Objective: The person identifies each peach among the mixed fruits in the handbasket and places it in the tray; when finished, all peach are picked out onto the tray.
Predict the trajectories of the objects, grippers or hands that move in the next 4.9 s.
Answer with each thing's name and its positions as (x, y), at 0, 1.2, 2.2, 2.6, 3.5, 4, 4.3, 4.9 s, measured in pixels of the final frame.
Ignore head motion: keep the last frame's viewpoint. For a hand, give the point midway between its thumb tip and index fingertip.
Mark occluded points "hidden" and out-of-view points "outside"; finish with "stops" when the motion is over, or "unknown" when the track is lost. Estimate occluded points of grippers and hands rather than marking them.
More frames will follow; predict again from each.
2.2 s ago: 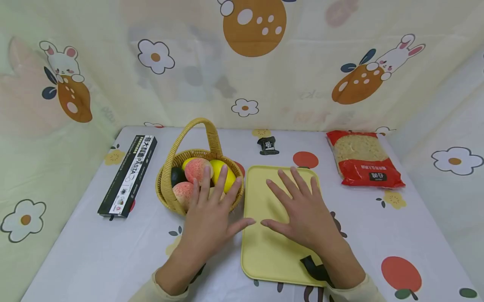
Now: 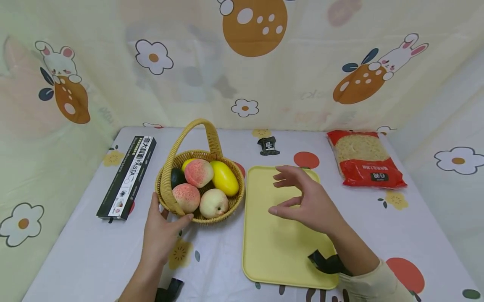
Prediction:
right hand: (279, 187) (208, 169) (196, 176) (196, 178) (195, 180) (196, 182) (197, 182) (202, 180)

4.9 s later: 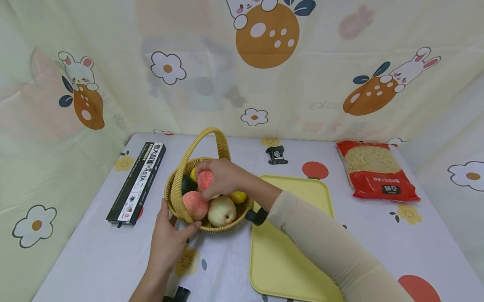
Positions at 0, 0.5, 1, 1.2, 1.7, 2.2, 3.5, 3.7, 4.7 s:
pink peach: (207, 180) (217, 182) (246, 183) (259, 183) (272, 175) (266, 180) (267, 187) (268, 188) (273, 196)
right hand: (211, 186) (219, 190) (245, 190) (256, 188) (268, 179) (264, 182) (266, 186) (267, 186) (275, 190)

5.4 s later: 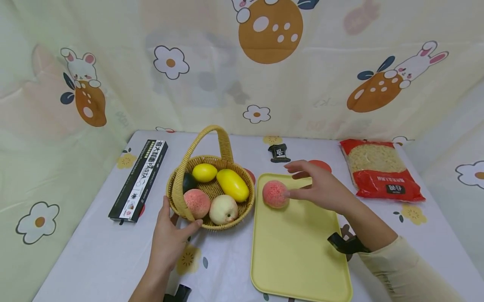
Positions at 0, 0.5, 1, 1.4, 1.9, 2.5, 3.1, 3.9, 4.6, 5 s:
right hand: (290, 180) (264, 183) (233, 199) (218, 195) (204, 200) (200, 208) (198, 208) (201, 211) stops

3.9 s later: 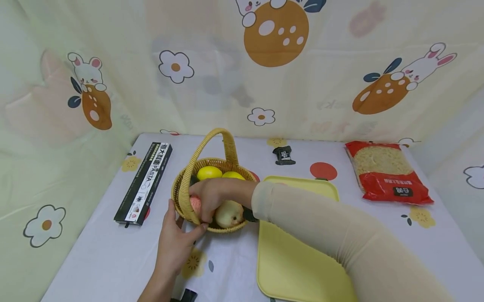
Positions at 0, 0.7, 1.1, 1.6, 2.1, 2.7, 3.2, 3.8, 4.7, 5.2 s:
pink and cream peach: (196, 206) (197, 204) (199, 205) (200, 203) (209, 195) (238, 179) (272, 175) (311, 176) (314, 192) (312, 195)
right hand: (207, 214) (206, 212) (207, 214) (208, 212) (214, 200) (241, 186) (272, 181) (306, 180) (311, 196) (308, 196)

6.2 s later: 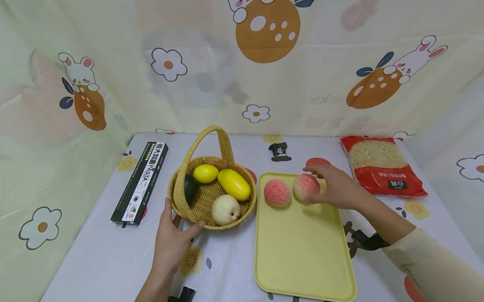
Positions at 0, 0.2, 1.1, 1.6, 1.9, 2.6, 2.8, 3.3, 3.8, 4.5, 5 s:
pale cream peach with pink blush: (225, 210) (225, 210) (225, 210) (225, 210) (222, 209) (217, 209) (215, 208) stops
right hand: (309, 184) (312, 178) (251, 196) (226, 202) (223, 209) (215, 210) (213, 209) (209, 208) (208, 211) (212, 216) (212, 218)

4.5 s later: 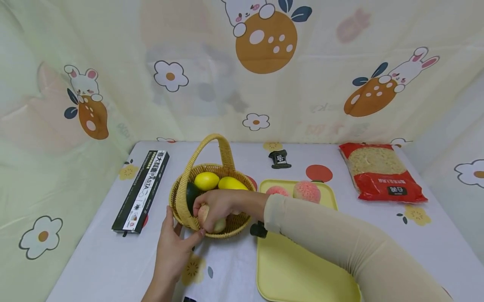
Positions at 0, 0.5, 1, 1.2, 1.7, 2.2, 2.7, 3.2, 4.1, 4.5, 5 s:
pale cream peach with pink blush: (213, 217) (214, 217) (215, 216) (216, 212) (217, 208) (223, 201) (246, 197) (282, 196) (314, 216) (313, 221) (309, 227)
right hand: (212, 223) (213, 224) (214, 221) (214, 218) (216, 213) (224, 206) (246, 200) (280, 198) (309, 214) (308, 219) (305, 224)

